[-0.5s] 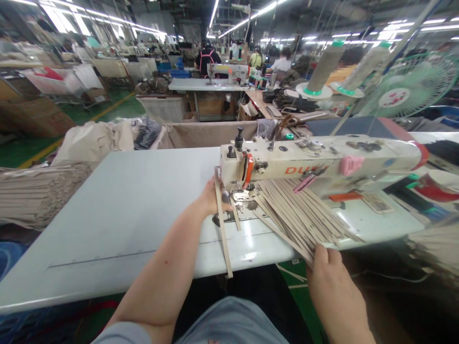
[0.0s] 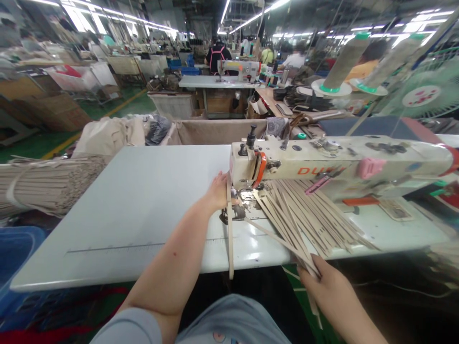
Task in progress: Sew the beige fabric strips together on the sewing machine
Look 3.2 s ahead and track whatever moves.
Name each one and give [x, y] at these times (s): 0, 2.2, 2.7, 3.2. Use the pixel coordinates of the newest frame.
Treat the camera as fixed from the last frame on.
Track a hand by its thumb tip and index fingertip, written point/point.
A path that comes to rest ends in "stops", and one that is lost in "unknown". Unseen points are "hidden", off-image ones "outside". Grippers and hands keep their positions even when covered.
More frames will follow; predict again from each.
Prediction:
bunch of beige fabric strips: [287, 234] [267, 248] [268, 249] [272, 256]
right hand: [301, 263]/[298, 266] [254, 263]/[252, 274] [255, 259]/[251, 272] [264, 262]/[257, 268]

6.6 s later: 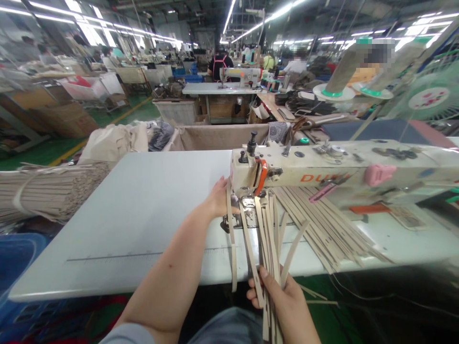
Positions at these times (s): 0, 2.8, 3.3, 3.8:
left hand: [236, 210]/[238, 184] [240, 192]/[243, 180] unknown

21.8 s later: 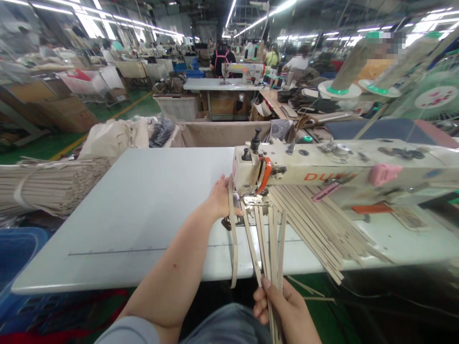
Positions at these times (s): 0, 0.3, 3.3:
left hand: [239, 214]/[237, 178] [238, 213]/[239, 181] [238, 188]/[241, 183]
right hand: [263, 274]/[259, 288] [264, 286]/[256, 293] [257, 267]/[256, 276]

